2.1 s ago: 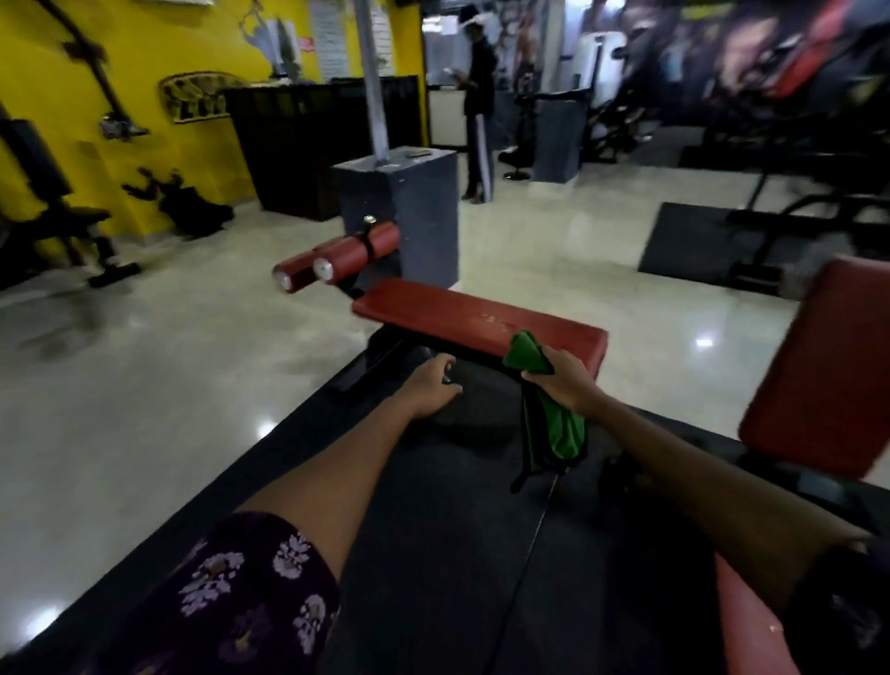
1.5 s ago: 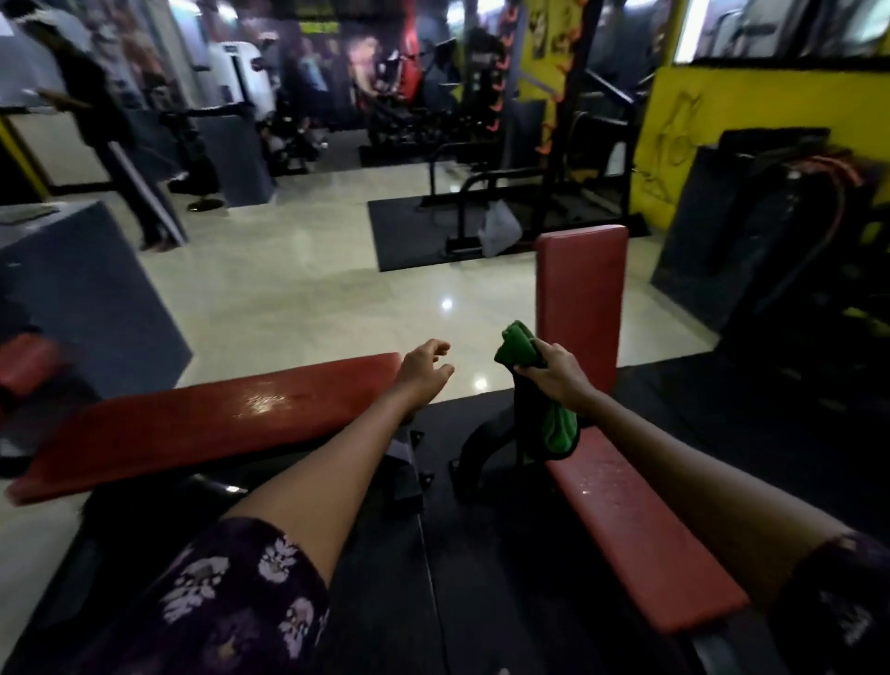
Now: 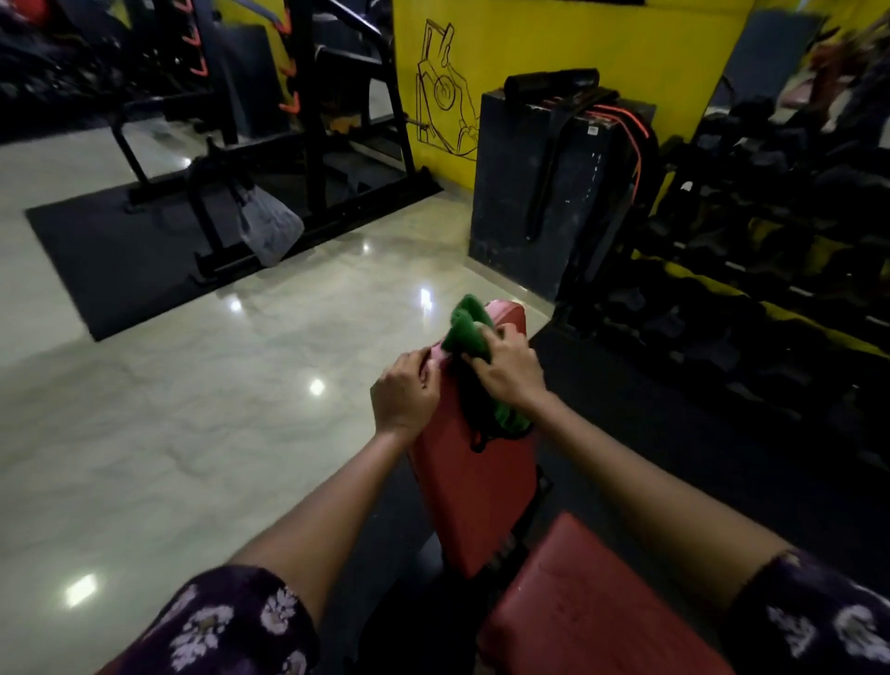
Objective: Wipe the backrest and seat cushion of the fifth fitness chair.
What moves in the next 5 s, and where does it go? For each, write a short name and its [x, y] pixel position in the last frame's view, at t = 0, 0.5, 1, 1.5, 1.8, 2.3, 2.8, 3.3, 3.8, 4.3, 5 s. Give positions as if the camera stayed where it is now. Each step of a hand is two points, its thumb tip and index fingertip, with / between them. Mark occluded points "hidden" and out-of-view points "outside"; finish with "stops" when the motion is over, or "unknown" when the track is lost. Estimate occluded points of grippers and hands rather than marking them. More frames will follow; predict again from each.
green and black cleaning cloth: [484, 369] [494, 341] [479, 351] [466, 357] [484, 346] [483, 350] [478, 356] [447, 443] [468, 439] [495, 404] [503, 363]
left hand: [433, 356]/[430, 351] [423, 363]/[428, 352] [424, 364]/[430, 354] [423, 363]/[429, 354] [421, 360]/[422, 350] [411, 376]/[420, 359] [414, 375]/[417, 359] [444, 344]/[442, 343] [464, 355]/[464, 327] [463, 356]/[463, 326] [453, 370]/[453, 351]
right hand: [464, 350]/[477, 318] [462, 329]/[478, 306] [446, 327]/[468, 311] [437, 322]/[458, 324] [455, 307]/[477, 293] [463, 313]/[483, 297] [454, 324]/[476, 308] [443, 412]/[469, 416] [481, 397]/[507, 402] [507, 370]/[521, 376] [513, 333]/[529, 331]

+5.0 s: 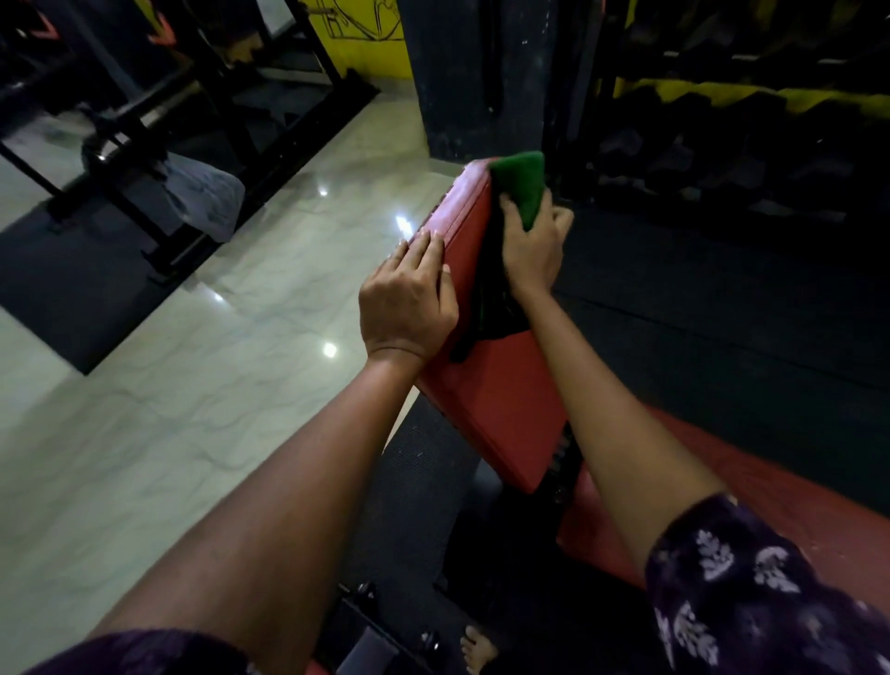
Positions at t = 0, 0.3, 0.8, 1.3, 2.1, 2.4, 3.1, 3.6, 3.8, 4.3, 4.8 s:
green and black cleaning cloth: [506, 244] [528, 299] [494, 402] [504, 421] [502, 392] [517, 398] [532, 357] [554, 346] [521, 310] [494, 404] [511, 427]
left hand: [441, 270]/[435, 245] [443, 268]/[436, 242] [444, 266]/[439, 239] [444, 269]/[438, 242] [441, 272]/[434, 245] [441, 262]/[430, 235] [484, 290]/[457, 231] [480, 282]/[469, 233] [475, 275]/[466, 225] [481, 283]/[469, 230] [503, 342]/[510, 281]
right hand: [508, 197]/[529, 190] [538, 258]/[552, 266] [518, 361]/[534, 362] [525, 386]/[535, 395] [520, 359]/[525, 373] [531, 368]/[540, 379] [542, 326]/[557, 329] [560, 315]/[570, 319] [522, 297]/[542, 287] [506, 380]/[529, 376] [528, 410]/[536, 418]

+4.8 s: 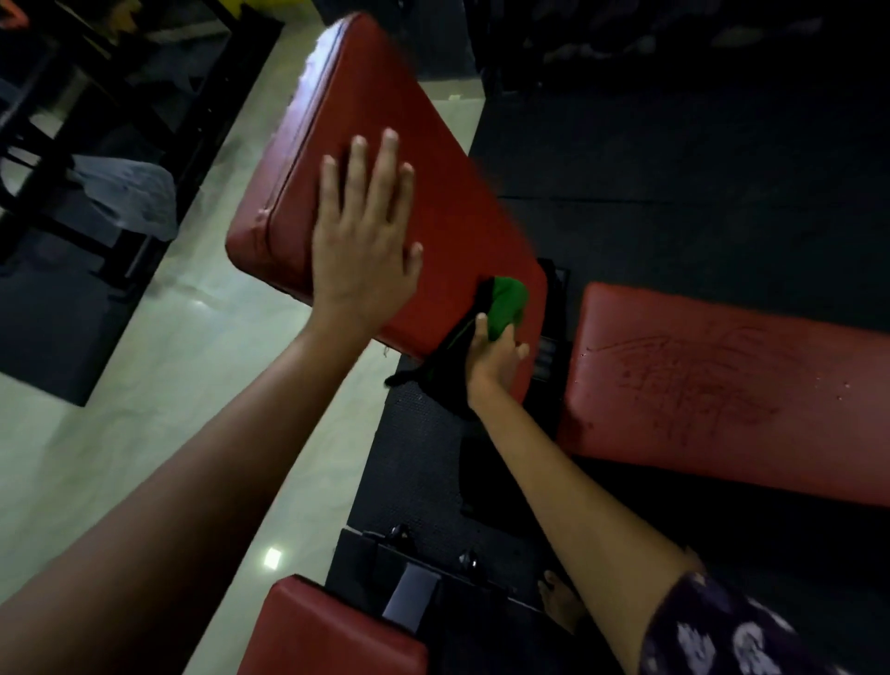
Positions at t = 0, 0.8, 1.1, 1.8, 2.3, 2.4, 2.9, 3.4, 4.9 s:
green and black cleaning cloth: [473, 341] [529, 352] [507, 307] [536, 268] [538, 373] [536, 388] [534, 329] [515, 341] [495, 332]
left hand: [417, 244]/[403, 166] [479, 302]/[473, 257] [481, 301]/[471, 260] [481, 294]/[471, 259] [484, 296]/[475, 259] [483, 295]/[474, 259] [484, 299]/[476, 264] [480, 300]/[479, 265] [345, 213]/[337, 182]
right hand: [484, 318]/[500, 325] [536, 336]/[540, 341] [503, 291]/[512, 292] [535, 249]/[541, 246] [533, 366]/[537, 353] [530, 372]/[532, 358] [528, 314]/[539, 301] [511, 336]/[518, 323] [488, 302]/[513, 298]

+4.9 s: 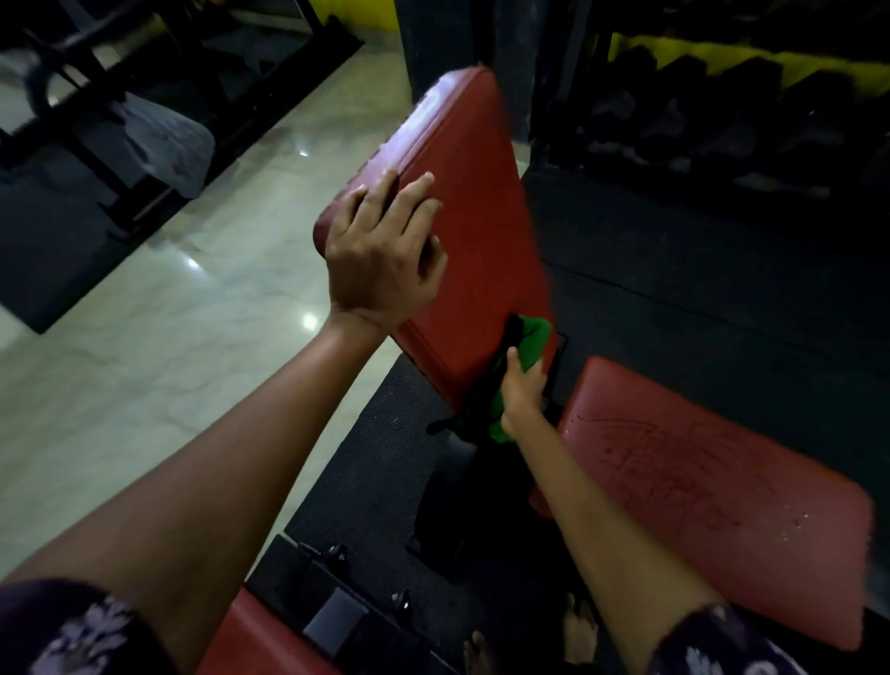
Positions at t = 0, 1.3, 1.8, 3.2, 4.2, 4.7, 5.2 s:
green and black cleaning cloth: [505, 376] [478, 113] [448, 160] [505, 122] [520, 168] [523, 211] [537, 261]
left hand: [426, 229]/[428, 200] [430, 233]/[414, 191] [436, 261]/[407, 197] [485, 94]/[457, 51] [499, 109]/[458, 59] [509, 121]/[483, 94] [512, 122]/[480, 95]
right hand: [507, 346]/[528, 349] [443, 72]/[455, 45] [409, 130]/[411, 97] [490, 70]/[483, 64] [506, 130]/[498, 129] [515, 177]/[501, 185] [526, 231]/[517, 237]

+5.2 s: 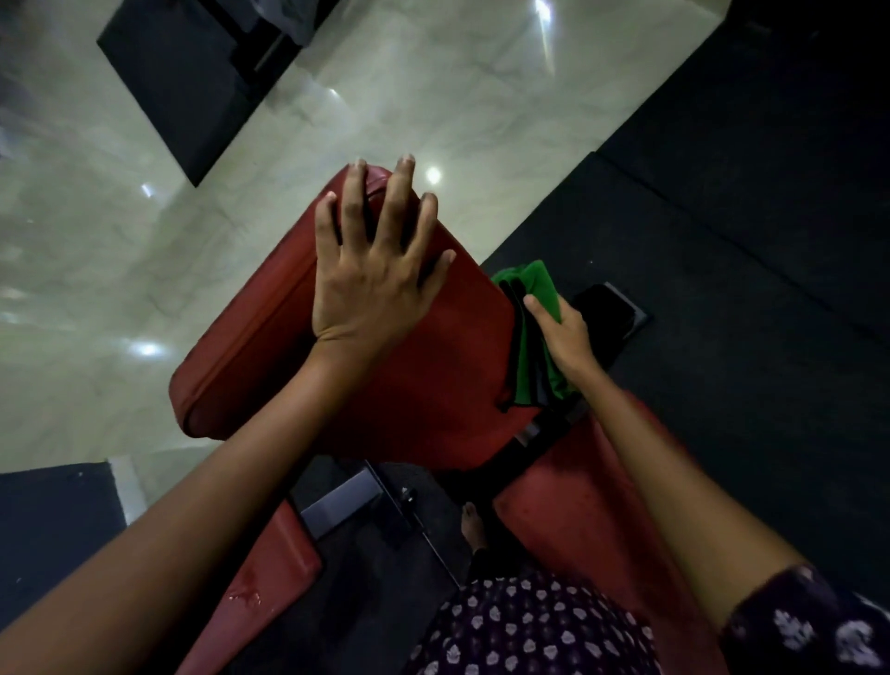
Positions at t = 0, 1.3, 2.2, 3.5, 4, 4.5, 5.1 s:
green and black cleaning cloth: [531, 334] [482, 275] [274, 344] [168, 420] [283, 428] [329, 451] [370, 441]
left hand: [447, 244]/[415, 192] [367, 300]/[304, 218] [268, 430]/[174, 399] [370, 458]/[280, 446] [412, 446]/[336, 457] [453, 446]/[390, 450] [469, 460]/[426, 453]
right hand: [525, 297]/[524, 289] [453, 195]/[463, 205] [201, 340]/[219, 281] [210, 447]/[155, 440] [298, 440]/[262, 437] [326, 452]/[290, 448] [383, 457]/[360, 453]

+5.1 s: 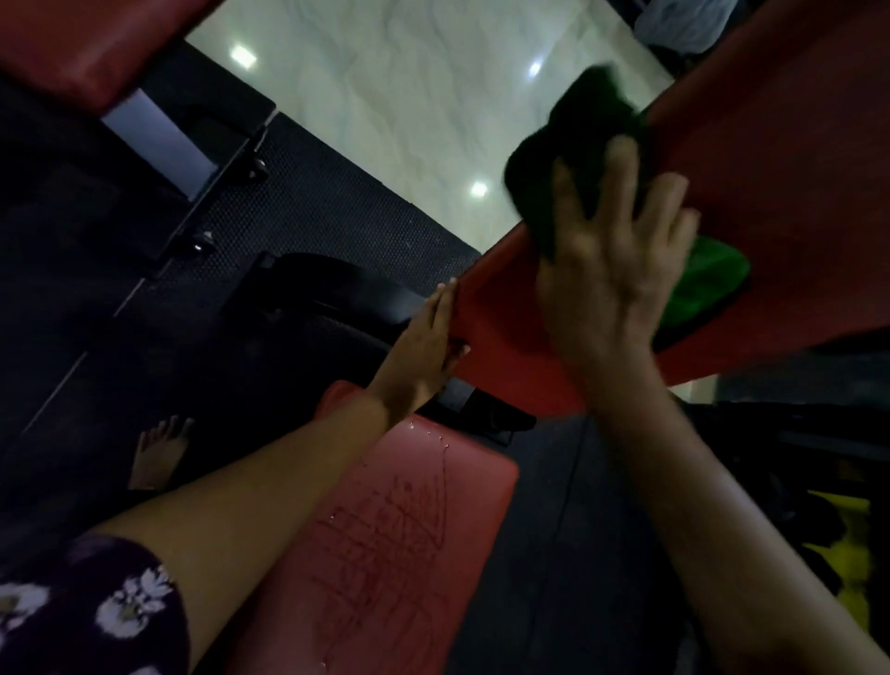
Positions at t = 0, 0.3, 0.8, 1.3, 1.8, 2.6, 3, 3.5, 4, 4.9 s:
green and black cleaning cloth: [606, 209] [563, 223] [517, 262] [425, 355] [379, 448] [453, 477] [394, 459] [389, 540] [402, 547] [480, 537]
left hand: [467, 347]/[448, 283] [449, 357]/[437, 298] [428, 370]/[420, 311] [366, 405]/[376, 356] [330, 486]/[354, 391] [352, 416]/[374, 379] [355, 385]/[375, 390] [372, 439]/[401, 421] [377, 461]/[400, 436] [386, 461]/[415, 436]
right hand: [561, 235]/[551, 191] [556, 234]/[550, 186] [506, 267]/[494, 228] [420, 367]/[405, 335] [347, 440]/[382, 405] [471, 472]/[492, 450] [367, 456]/[404, 425] [380, 530]/[425, 518] [393, 518]/[433, 518] [496, 523]/[522, 536]

